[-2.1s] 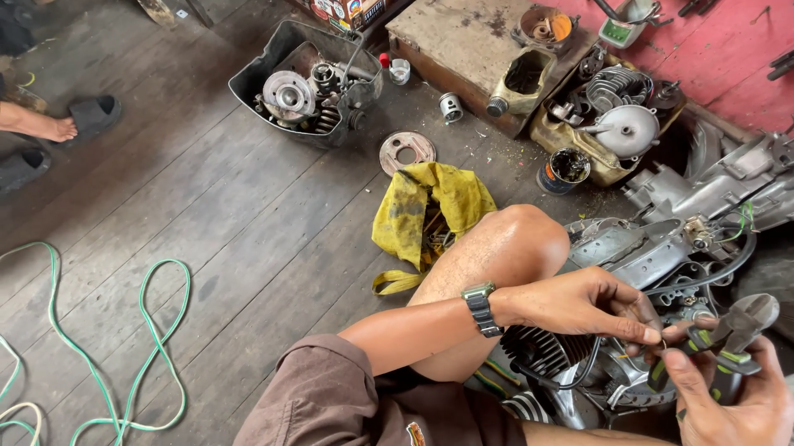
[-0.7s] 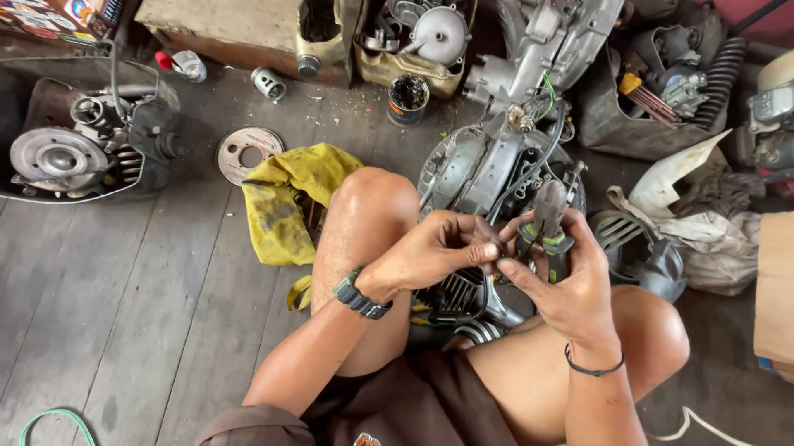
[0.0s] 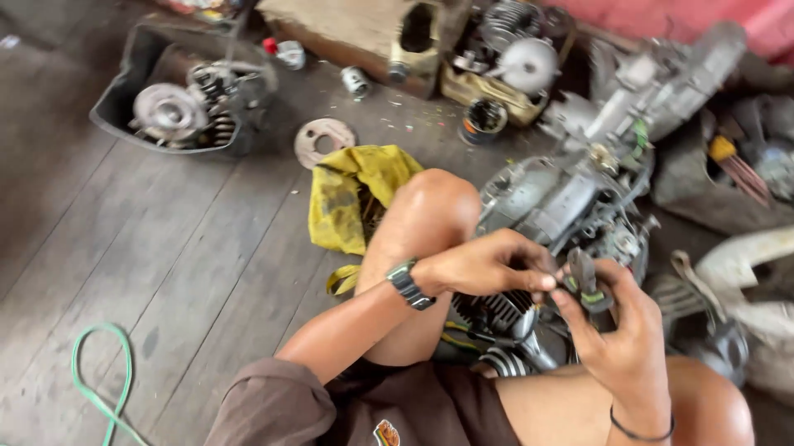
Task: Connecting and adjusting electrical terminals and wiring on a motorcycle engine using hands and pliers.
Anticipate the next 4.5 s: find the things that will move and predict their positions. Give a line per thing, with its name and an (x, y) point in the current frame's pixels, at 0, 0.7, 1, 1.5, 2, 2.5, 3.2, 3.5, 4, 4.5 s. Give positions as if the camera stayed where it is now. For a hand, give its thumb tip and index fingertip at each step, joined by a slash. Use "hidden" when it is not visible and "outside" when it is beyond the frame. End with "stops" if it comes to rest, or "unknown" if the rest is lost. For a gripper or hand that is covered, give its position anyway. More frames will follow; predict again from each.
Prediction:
pliers with green and black handles: (587, 287) (599, 282) (603, 282) (609, 281) (593, 286) (590, 285) (604, 278) (600, 272) (606, 261) (661, 280)
black sleeved engine wiring cable: (583, 233) (590, 236) (585, 231) (585, 238) (609, 233) (609, 231) (631, 225) (633, 229) (637, 226) (591, 241)
left hand: (546, 286)/(552, 288) (549, 291)/(548, 295) (552, 287)/(548, 295) (553, 293)/(554, 300) (553, 297)/(542, 304) (558, 297)/(542, 305) (562, 294)/(549, 296) (567, 285)/(553, 280) (565, 280)/(560, 276) (561, 243)/(568, 242)
right hand: (558, 299)/(579, 272) (565, 294)/(598, 265) (569, 290)/(607, 266) (570, 296)/(602, 271) (557, 297)/(579, 270) (560, 294)/(577, 265) (563, 284)/(583, 258) (574, 284)/(591, 257) (572, 277)/(588, 248) (633, 256)/(624, 250)

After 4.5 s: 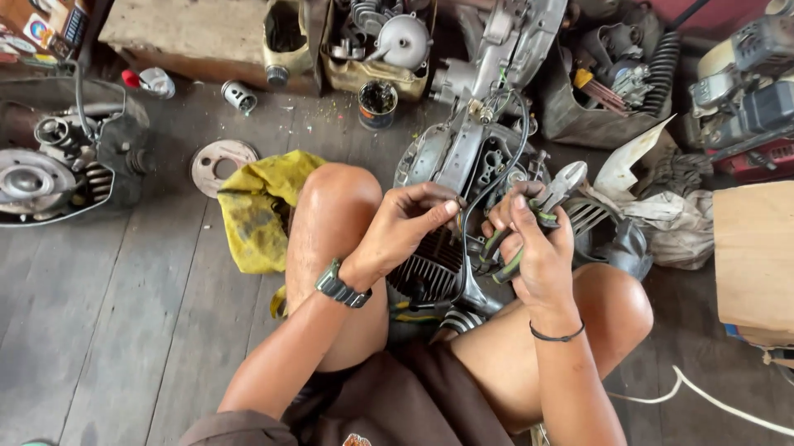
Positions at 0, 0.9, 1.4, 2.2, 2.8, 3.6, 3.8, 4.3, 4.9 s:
pliers with green and black handles: (543, 211) (498, 230) (488, 227) (489, 229) (473, 227) (500, 239) stops
black sleeved engine wiring cable: (481, 195) (488, 187) (500, 177) (497, 176) (493, 168) (486, 188) (492, 183) stops
left hand: (457, 205)/(463, 202) (450, 207)/(455, 196) (450, 202)/(456, 199) (418, 175)/(433, 171) (441, 180)/(446, 176) (437, 196)/(445, 187) (443, 191)/(443, 188) (447, 198)/(449, 192) (451, 203)/(452, 197)
right hand: (515, 197)/(509, 194) (465, 214)/(468, 213) (458, 209)/(464, 211) (455, 203)/(459, 208) (445, 199)/(449, 203) (465, 216)/(471, 208) (465, 209)/(467, 211) stops

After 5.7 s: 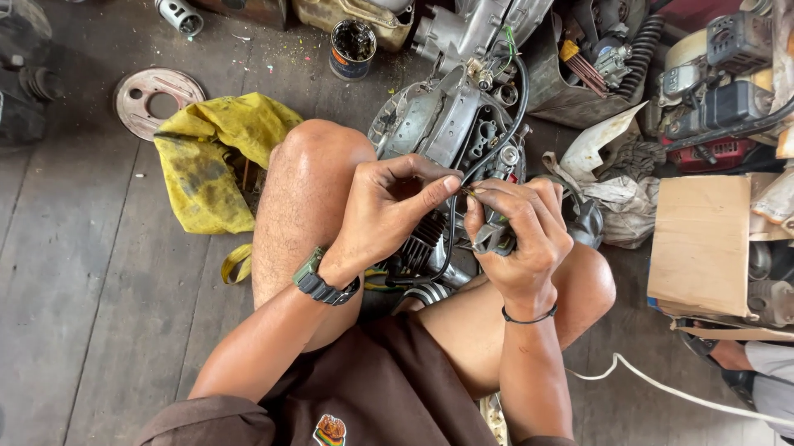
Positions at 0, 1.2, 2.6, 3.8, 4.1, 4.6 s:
pliers with green and black handles: (495, 237) (492, 241) (514, 244) (512, 247) stops
left hand: (457, 183)/(458, 178) (460, 200)/(454, 200) (445, 194)/(446, 217) (443, 204)/(462, 216) (446, 203)/(468, 212) (446, 207)/(471, 201)
right hand: (472, 192)/(474, 196) (468, 202)/(469, 203) (472, 210)/(477, 208) stops

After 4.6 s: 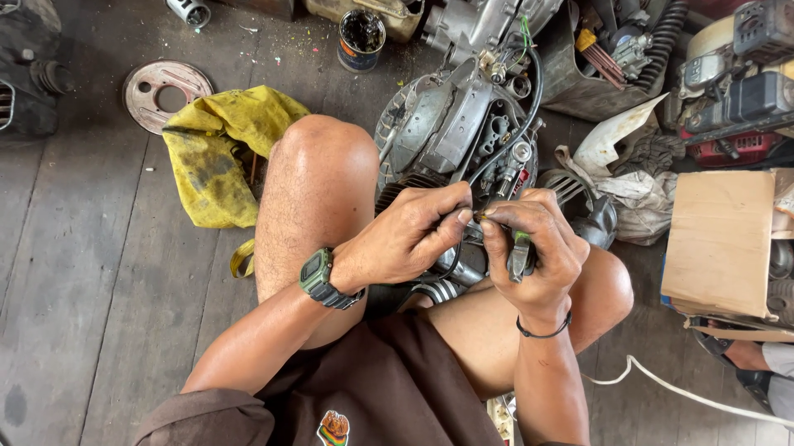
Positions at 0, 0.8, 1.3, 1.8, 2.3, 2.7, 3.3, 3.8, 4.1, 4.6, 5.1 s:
pliers with green and black handles: (520, 254) (526, 231) (523, 244) (523, 251) (518, 250) (528, 240) (523, 244) (533, 242) (527, 245) (523, 246) (520, 230)
left hand: (456, 209)/(482, 203) (462, 207)/(455, 213) (454, 204)/(477, 212) (454, 209)/(488, 198) (455, 210)/(484, 201) (454, 201)/(474, 209) (457, 203)/(480, 214) (461, 202)/(475, 218) (460, 204)/(477, 219) (460, 206)/(481, 214) (447, 198)/(482, 179)

